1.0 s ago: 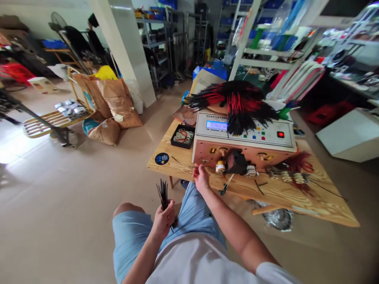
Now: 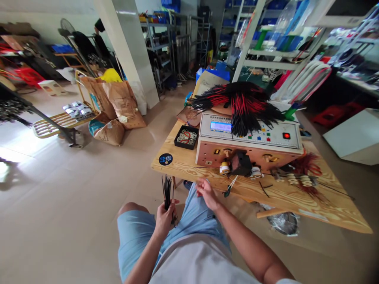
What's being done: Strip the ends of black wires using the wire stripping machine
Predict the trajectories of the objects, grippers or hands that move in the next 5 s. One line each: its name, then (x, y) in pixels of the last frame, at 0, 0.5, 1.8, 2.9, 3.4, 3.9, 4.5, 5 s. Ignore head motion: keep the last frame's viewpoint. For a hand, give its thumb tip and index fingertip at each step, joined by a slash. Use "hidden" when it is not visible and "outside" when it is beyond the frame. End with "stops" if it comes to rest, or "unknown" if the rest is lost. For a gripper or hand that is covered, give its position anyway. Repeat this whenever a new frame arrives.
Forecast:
bundle of black wires: (168, 200) (165, 205) (177, 200) (171, 198) (170, 196) (166, 196) (165, 201) (166, 200)
short black wire: hidden (205, 166) (181, 214) hidden hidden hidden hidden hidden
short black wire: hidden hidden hidden (200, 171) (176, 205) (174, 202) hidden hidden
short black wire: hidden hidden hidden hidden hidden hidden (207, 164) (195, 173)
left hand: (175, 200)/(178, 203) (173, 202)/(176, 206) (186, 200)/(185, 203) (180, 199)/(177, 202) (180, 198)/(178, 196) (176, 197)/(176, 195) (173, 201)/(174, 198) (176, 201)/(175, 197)
right hand: (196, 186)/(197, 181) (210, 164)/(207, 164) (182, 230)/(180, 233) (196, 168)/(191, 172) unknown

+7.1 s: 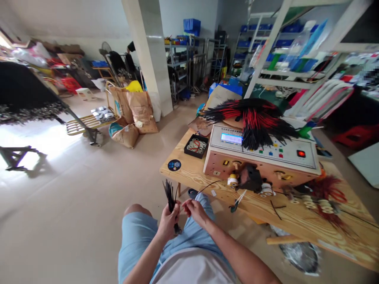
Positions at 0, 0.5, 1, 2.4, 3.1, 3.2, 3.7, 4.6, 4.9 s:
bundle of black wires: (172, 206) (175, 208) (170, 211) (175, 207) (167, 211) (167, 213) (169, 211) (173, 206) (173, 208)
short black wire: (197, 194) (182, 214) (177, 208) hidden hidden hidden hidden hidden hidden
short black wire: hidden hidden (215, 178) (181, 216) hidden hidden hidden hidden hidden
short black wire: hidden hidden hidden hidden hidden (219, 184) (206, 180) hidden hidden
right hand: (187, 200)/(184, 207) (184, 237)/(183, 239) (217, 175)/(216, 175) unknown

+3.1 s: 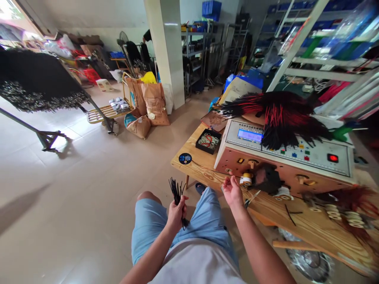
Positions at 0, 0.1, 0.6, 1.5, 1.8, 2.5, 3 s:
bundle of black wires: (178, 201) (178, 203) (179, 201) (183, 197) (184, 199) (186, 198) (193, 197)
short black wire: hidden (231, 181) (217, 176) hidden hidden hidden hidden
short black wire: hidden hidden hidden hidden (234, 173) (222, 176) (195, 206)
left hand: (185, 196)/(187, 199) (184, 196)/(186, 200) (187, 197)/(186, 199) (192, 194)/(193, 197) (193, 197)/(194, 199) (195, 197)/(195, 197) (202, 198)/(200, 197)
right hand: (232, 176)/(231, 173) (236, 176)/(233, 173) (214, 172)/(211, 175) (230, 176)/(229, 174) (235, 172)/(232, 171) (222, 175)/(216, 177) (194, 219)/(193, 221)

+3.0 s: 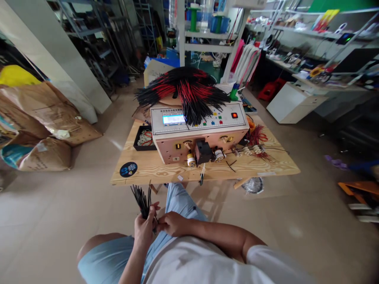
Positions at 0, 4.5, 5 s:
bundle of black wires: (146, 211) (131, 219) (127, 223)
left hand: (155, 206)/(157, 204) (140, 212)/(143, 220) (137, 217)/(141, 220)

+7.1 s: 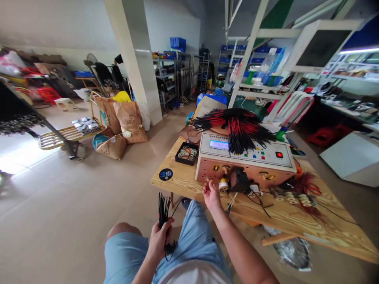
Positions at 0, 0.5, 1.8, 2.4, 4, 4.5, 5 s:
bundle of black wires: (163, 223) (167, 219) (170, 218) (169, 220) (169, 219) (208, 217) (227, 228)
short black wire: (172, 216) (175, 212) (179, 213) (177, 214) (178, 214) hidden hidden
long black feed wire: (264, 208) hidden hidden (257, 208) (254, 213) (243, 230) (251, 211)
left hand: (172, 219)/(173, 222) (175, 214)/(175, 220) (180, 216)/(178, 221) (178, 218)/(177, 223) (178, 217)/(177, 222) (219, 227)/(212, 227) (234, 234)/(229, 237)
right hand: (210, 180)/(209, 180) (255, 182)/(252, 178) unknown

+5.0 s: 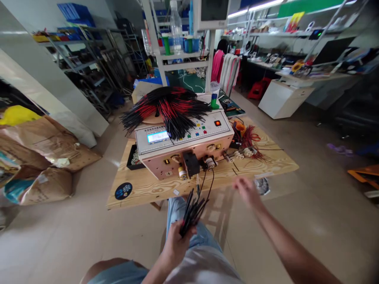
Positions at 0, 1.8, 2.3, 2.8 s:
bundle of black wires: (188, 221) (194, 227) (196, 228) (199, 231)
long black feed wire: (211, 185) (211, 185) (270, 180) (270, 186)
left hand: (194, 224)/(193, 227) (204, 220)/(208, 221) (205, 222)/(210, 225) (209, 228)/(212, 230)

